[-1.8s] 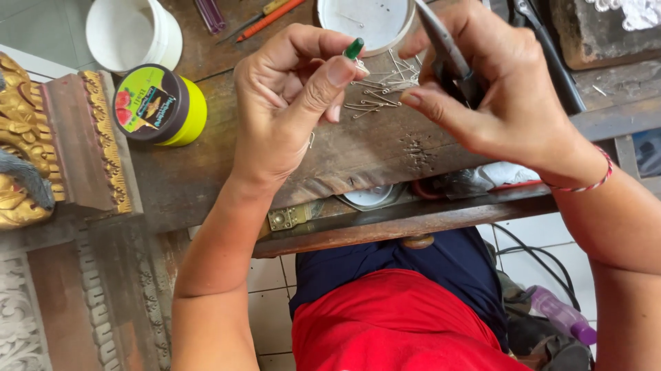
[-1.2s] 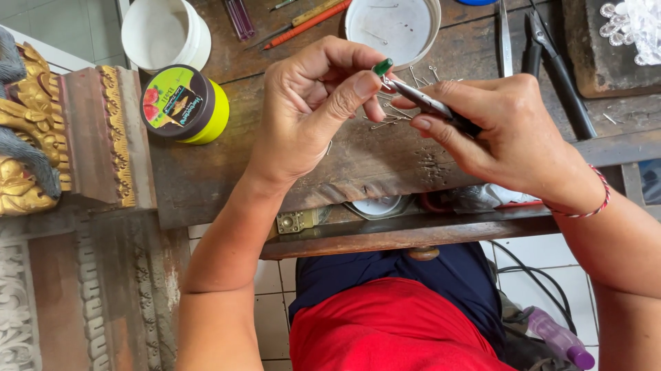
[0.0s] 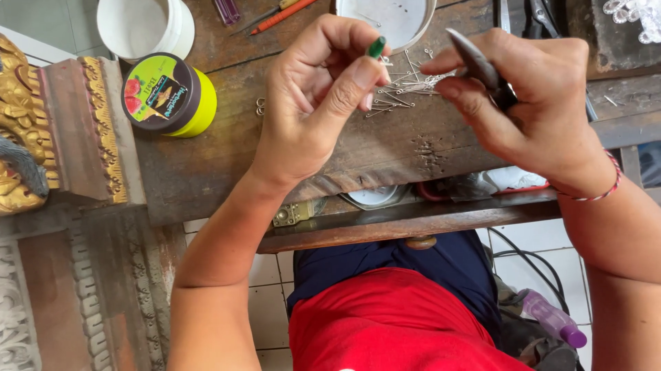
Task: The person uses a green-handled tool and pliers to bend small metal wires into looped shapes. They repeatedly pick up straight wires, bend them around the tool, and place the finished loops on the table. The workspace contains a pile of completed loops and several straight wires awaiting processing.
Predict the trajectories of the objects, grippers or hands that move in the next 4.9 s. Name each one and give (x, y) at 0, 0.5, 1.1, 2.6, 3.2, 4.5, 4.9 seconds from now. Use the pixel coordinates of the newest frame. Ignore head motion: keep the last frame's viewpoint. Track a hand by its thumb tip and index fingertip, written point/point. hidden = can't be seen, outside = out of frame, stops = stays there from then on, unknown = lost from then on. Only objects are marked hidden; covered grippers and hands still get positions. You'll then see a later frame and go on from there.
clear pen with green end: (367, 61) (386, 110) (379, 106) (319, 73) (322, 71) (315, 74) (325, 83)
metal pliers with dark handles: (494, 80) (485, 135) (523, 75) (426, 93) (439, 90) (441, 89) (435, 100)
thin silver eye-pin wire: (385, 61) (425, 99) (428, 97) (373, 58) (378, 59) (361, 63) (380, 79)
left hand: (375, 67)/(378, 52) (427, 116)/(424, 83) (415, 103)/(410, 95) (358, 63)/(350, 80) (353, 57)/(349, 76) (351, 64)/(344, 85) (363, 81)/(353, 93)
right hand: (441, 80)/(430, 71) (452, 94)/(449, 97) (436, 96)/(446, 107) (413, 83)/(395, 60) (422, 92)/(404, 71) (414, 99)/(397, 72) (409, 113)/(397, 90)

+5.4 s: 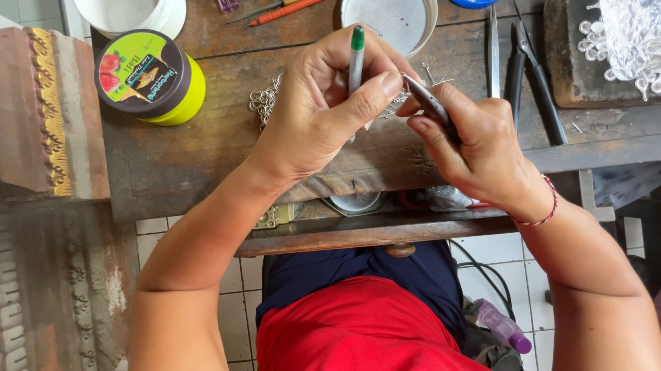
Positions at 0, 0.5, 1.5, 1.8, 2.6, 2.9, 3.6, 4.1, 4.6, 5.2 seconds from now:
clear pen with green end: (354, 80) (340, 70) (345, 76) (358, 85) (383, 113) (383, 115) (357, 93) (347, 91) stops
metal pliers with dark handles: (440, 113) (436, 111) (447, 118) (479, 92) (502, 89) (493, 91) (483, 90) (441, 102) stops
thin silver eye-pin wire: (403, 80) (386, 64) (387, 79) (417, 80) (440, 109) (431, 119) (405, 96) (387, 79) (401, 78) (403, 75)
left hand: (398, 78)/(387, 90) (375, 62)/(355, 85) (380, 70)/(368, 82) (403, 80)/(396, 94) (435, 121)/(429, 125) (429, 124)/(407, 135) (403, 90)/(391, 110) (387, 88)/(373, 106) (395, 84)/(386, 107) (398, 80)/(393, 96)
right hand: (418, 119)/(412, 113) (414, 117)/(394, 103) (427, 134)/(396, 135) (420, 113)/(432, 91) (439, 115)/(433, 104) (433, 123)/(432, 112) (439, 86)/(436, 66) (420, 91)/(413, 62) (428, 86)/(417, 63) (431, 88)/(423, 68)

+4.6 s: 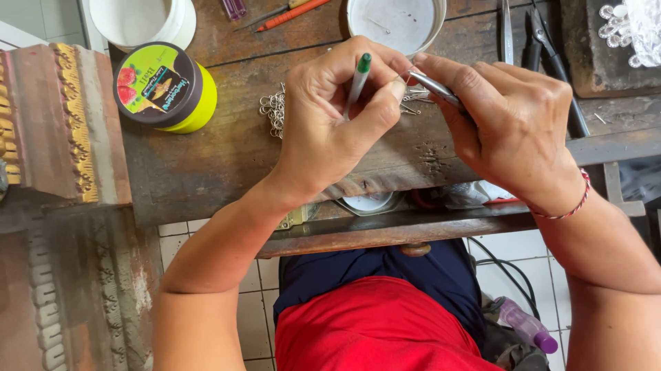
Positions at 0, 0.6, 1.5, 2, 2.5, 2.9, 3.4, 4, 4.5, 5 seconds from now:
clear pen with green end: (353, 93) (353, 92) (373, 117) (367, 118) (349, 98) (348, 99) (348, 97) (360, 105) (373, 120) (292, 110)
metal pliers with dark handles: (455, 101) (455, 98) (491, 119) (510, 104) (471, 102) (458, 96) (459, 99) (489, 96) (473, 141) (471, 107)
thin silver eye-pin wire: (407, 78) (409, 75) (426, 105) (424, 107) (407, 74) (407, 75) (406, 72) (423, 88) (425, 110) hidden
left hand: (401, 85)/(392, 108) (403, 81)/(398, 97) (422, 111)/(411, 127) (418, 106)/(415, 117) (403, 79)/(397, 94) (401, 80)/(397, 92) (402, 79)/(402, 89) (414, 93)/(413, 104) (420, 112)/(415, 125) (314, 108)/(296, 114)
right hand: (436, 84)/(424, 61) (440, 85)/(430, 66) (444, 102)/(441, 102) (442, 96)/(450, 83) (442, 80)/(445, 70) (458, 85)/(430, 57) (454, 84)/(426, 59) (439, 92)/(435, 75) (451, 139)/(431, 108) (430, 87)/(482, 100)

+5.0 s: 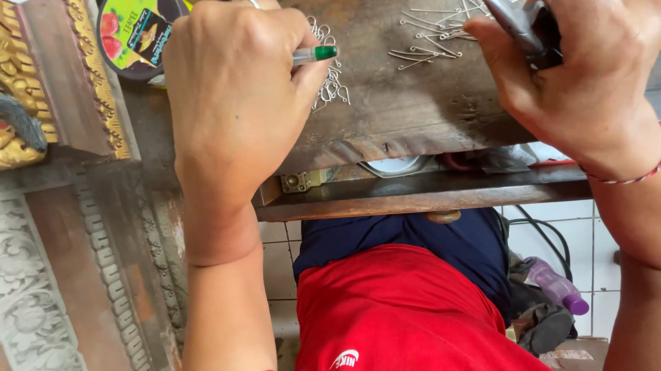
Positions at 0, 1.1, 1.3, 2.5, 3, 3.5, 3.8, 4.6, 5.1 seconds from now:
clear pen with green end: (297, 57) (331, 23) (325, 7) hidden (440, 157) (451, 145) (450, 141) (337, 3) (415, 70)
metal pliers with dark handles: (532, 43) (538, 17) (536, 31) outside (601, 6) (572, 12) (550, 32) (520, 35) (626, 13)
left hand: (325, 54)/(302, 62) outside/(312, 19) outside/(292, 32) unknown
right hand: (478, 18)/(549, 34) (523, 6)/outside (493, 31)/outside outside/(622, 19) unknown

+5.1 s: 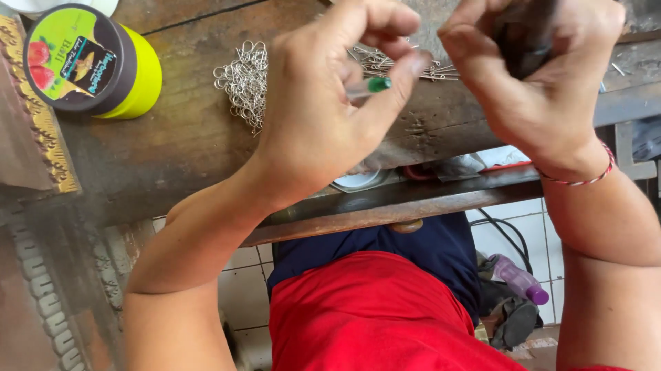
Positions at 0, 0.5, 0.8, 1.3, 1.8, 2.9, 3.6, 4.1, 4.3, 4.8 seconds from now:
clear pen with green end: (352, 91) (360, 109) (353, 96) (300, 79) (313, 84) (303, 77) (308, 83) (303, 75) (303, 87) (303, 85)
metal pliers with dark handles: (527, 36) (555, 31) (538, 38) (490, 18) (445, 36) (462, 50) (447, 58) (446, 50) (453, 52) (457, 59)
thin silver eye-pin wire: hidden (439, 64) (426, 64) (380, 9) outside (396, 37) (385, 45) (383, 42) (392, 38) (394, 47)
left hand: (421, 60)/(411, 31) (444, 82)/(430, 77) (429, 79)/(416, 81) (361, 32)/(370, 32) (360, 34)/(367, 15) (389, 49)/(395, 46) (388, 60)/(387, 67) (390, 55)/(381, 67) (387, 54)/(385, 60) (386, 51)/(389, 52)
right hand: (462, 19)/(475, 71) (455, 34)/(465, 39) (444, 47)/(452, 46) (448, 5)/outside (422, 32)/outside (493, 17)/outside (475, 18)/outside (474, 31)/outside (474, 30)/outside (434, 23)/outside

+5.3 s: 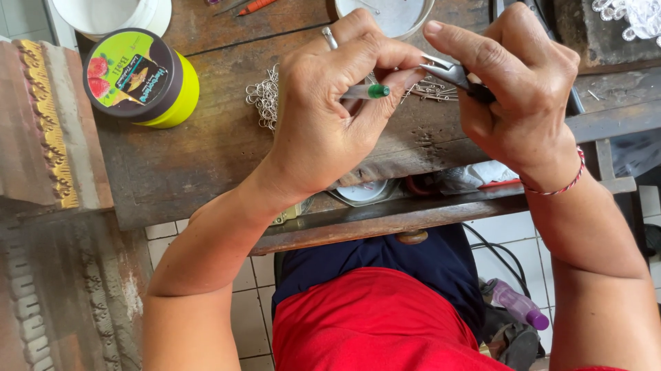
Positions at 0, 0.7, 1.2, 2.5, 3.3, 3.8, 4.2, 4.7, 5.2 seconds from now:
clear pen with green end: (349, 92) (351, 93) (366, 82) (344, 94) (324, 67) (345, 77) (349, 76) (351, 75) (346, 72)
metal pliers with dark handles: (465, 79) (501, 82) (521, 89) (460, 77) (479, 62) (474, 65) (470, 69) (466, 80) (483, 64)
thin silver eye-pin wire: (424, 62) (431, 56) (444, 56) hidden (413, 22) (425, 52) (427, 51) (426, 61) (423, 56)
left hand: (417, 63)/(419, 68) (429, 60)/(417, 57) (434, 71)/(420, 15) (408, 64)/(413, 53) (392, 41)/(378, 68) (403, 55)/(399, 73) (409, 61)/(407, 73) (414, 64)/(421, 65) (406, 59)/(415, 61)
right hand: (468, 58)/(433, 27) (431, 85)/(447, 62) (467, 60)/(471, 71) (432, 79)/(420, 41) (459, 52)/(445, 13) (456, 58)/(435, 34) (450, 59)/(433, 39) (438, 74)/(427, 48) (457, 45)/(438, 26)

